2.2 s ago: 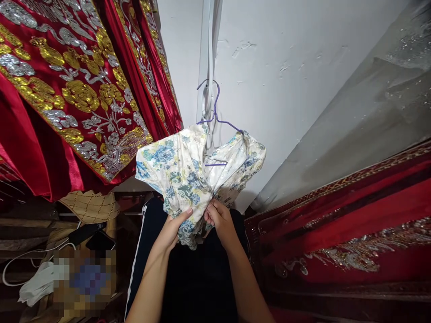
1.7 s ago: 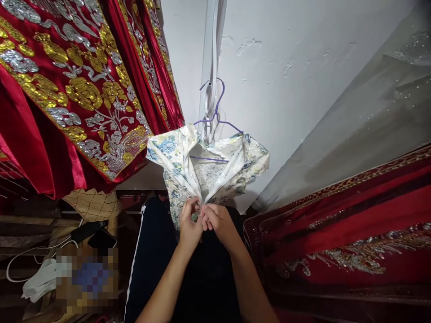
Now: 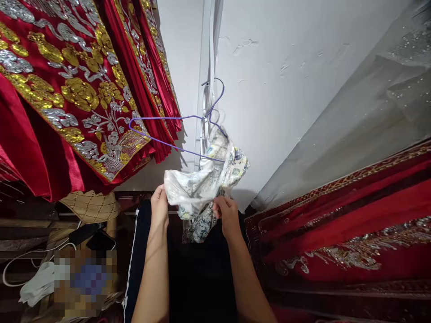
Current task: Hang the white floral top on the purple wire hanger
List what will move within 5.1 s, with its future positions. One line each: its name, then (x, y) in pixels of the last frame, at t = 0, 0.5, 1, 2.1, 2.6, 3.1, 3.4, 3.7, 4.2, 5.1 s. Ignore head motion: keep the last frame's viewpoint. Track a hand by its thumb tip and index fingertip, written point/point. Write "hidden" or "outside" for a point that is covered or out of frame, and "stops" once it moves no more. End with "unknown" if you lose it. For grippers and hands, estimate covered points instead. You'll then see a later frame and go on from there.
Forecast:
white floral top: (203, 188) (188, 223) (196, 194) (205, 194) (216, 182) (210, 183) (224, 175) (220, 200) (136, 237) (197, 182)
purple wire hanger: (197, 131) (197, 131) (197, 131) (216, 139) (210, 130) (208, 129) (231, 111) (213, 130) (168, 177) (203, 131)
left hand: (169, 184)/(171, 186) (186, 190)/(189, 184) (161, 193)/(158, 201) (172, 138)/(181, 132) (168, 131)/(174, 119) (173, 129)/(167, 129) (193, 110)/(192, 112) (215, 116)/(201, 135) (173, 110)/(168, 155) (193, 194)/(189, 186)
right hand: (213, 197)/(213, 211) (181, 221)/(178, 201) (215, 151)/(214, 156) (245, 175)/(249, 154) (266, 152)/(260, 155) (279, 150)/(251, 156) (291, 146)/(283, 149) (273, 200)/(256, 187) (200, 183)/(199, 145) (216, 186)/(216, 165)

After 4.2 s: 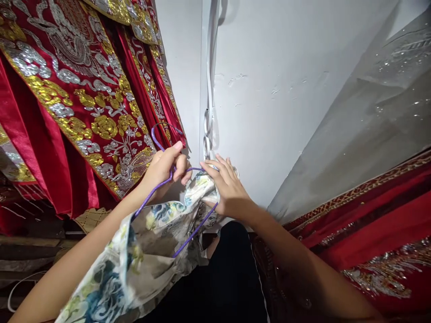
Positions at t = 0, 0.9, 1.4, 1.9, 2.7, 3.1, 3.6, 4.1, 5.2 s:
white floral top: (145, 251) (201, 197) (197, 199) (204, 186) (206, 194) (202, 192) (210, 192) (207, 203) (209, 213)
purple wire hanger: (174, 193) (205, 150) stops
left hand: (178, 137)/(174, 174) (198, 210)/(193, 201) (186, 213)/(183, 207) (206, 226)/(210, 229) (202, 168)/(203, 158) (168, 143)/(171, 148) (156, 173)/(158, 176) unknown
right hand: (204, 198)/(202, 163) (219, 202)/(218, 181) (212, 216)/(215, 228) (204, 219)/(205, 233) (215, 158)/(214, 168) (215, 190)/(217, 198) (226, 216)/(228, 229) (216, 226)/(218, 238) (222, 178)/(217, 164)

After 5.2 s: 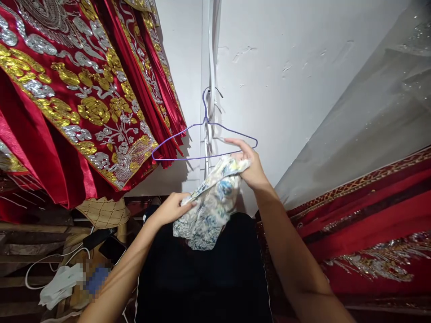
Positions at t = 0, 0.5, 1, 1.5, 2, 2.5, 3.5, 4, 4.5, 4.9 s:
white floral top: (211, 202) (207, 192) (202, 198) (204, 200) (217, 181) (213, 179) (168, 251) (205, 177) (204, 186) (203, 186)
purple wire hanger: (205, 136) (205, 136) (205, 136) (214, 141) (207, 130) (203, 127) (191, 169) (223, 123) (220, 136) (220, 136)
left hand: (195, 202)/(189, 209) (164, 183)/(166, 186) (152, 182)/(152, 189) (172, 147)/(182, 138) (161, 133)/(161, 129) (173, 136)/(171, 133) (214, 172)/(200, 164) (186, 182)/(187, 174) (203, 213)/(198, 202) (198, 211)/(192, 204)
right hand: (225, 166)/(220, 152) (232, 163)/(230, 166) (233, 166)/(232, 168) (237, 171)/(252, 138) (269, 137)/(259, 149) (266, 154)/(247, 149) (201, 195)/(213, 156) (236, 153)/(249, 114) (234, 201)/(232, 197) (212, 216)/(213, 231)

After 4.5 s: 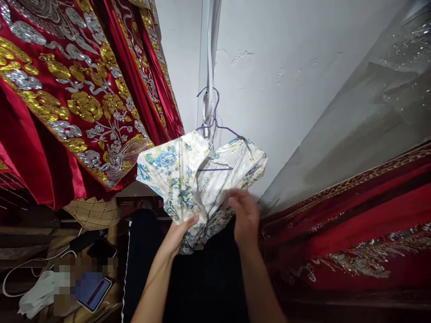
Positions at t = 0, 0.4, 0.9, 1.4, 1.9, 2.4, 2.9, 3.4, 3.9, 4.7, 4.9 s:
white floral top: (199, 187) (197, 186) (200, 184) (200, 180) (208, 181) (210, 186) (206, 185) (211, 180) (205, 206) (200, 201) (195, 201)
left hand: (197, 214)/(193, 203) (192, 212)/(187, 204) (195, 219)/(192, 212) (207, 224)/(207, 216) (206, 220)/(208, 225) (215, 145)/(214, 152) (206, 140)/(208, 142) (157, 183)/(157, 186) (180, 199)/(182, 204) (182, 215)/(174, 221) (165, 206)/(155, 213)
right hand: (228, 201)/(227, 197) (207, 216)/(207, 232) (208, 216)/(209, 222) (205, 220)/(205, 230) (224, 137)/(221, 147) (215, 154)/(214, 164) (215, 162)/(214, 171) (222, 201)/(221, 213) (219, 217)/(222, 224) (215, 161)/(214, 153) (212, 161)/(210, 162)

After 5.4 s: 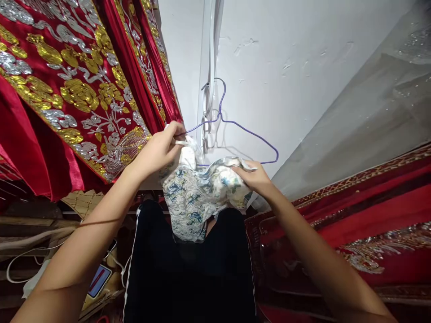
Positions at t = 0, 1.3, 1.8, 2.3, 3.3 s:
white floral top: (200, 190) (228, 224) (161, 244) (189, 176) (192, 182)
purple wire hanger: (221, 137) (197, 165) (163, 183) (195, 113) (203, 133)
left hand: (178, 145)/(184, 138) (203, 153)/(200, 161) (163, 137)/(163, 176) unknown
right hand: (233, 166)/(233, 168) (230, 180)/(225, 179) (193, 189)/(193, 150) (227, 132)/(227, 105) (204, 197)/(202, 212)

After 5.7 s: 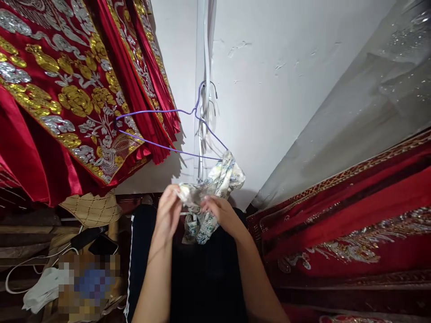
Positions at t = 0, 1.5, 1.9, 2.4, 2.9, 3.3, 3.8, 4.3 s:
white floral top: (210, 197) (195, 188) (202, 183) (213, 177) (207, 175) (200, 171) (176, 238) (196, 173)
purple wire hanger: (183, 128) (206, 136) (204, 131) (198, 126) (198, 127) (172, 122) (189, 171) (224, 124)
left hand: (179, 193)/(181, 194) (160, 154)/(163, 151) (160, 144)/(165, 140) (165, 133)/(165, 132) (165, 135)/(162, 136) (173, 121)/(170, 129) (208, 162)/(208, 172) unknown
right hand: (206, 201)/(204, 214) (220, 164)/(213, 163) (242, 149)/(252, 131) (254, 144)/(245, 147) (275, 139)/(253, 140) (264, 123)/(228, 133) (190, 187)/(197, 152) (229, 155)/(245, 127)

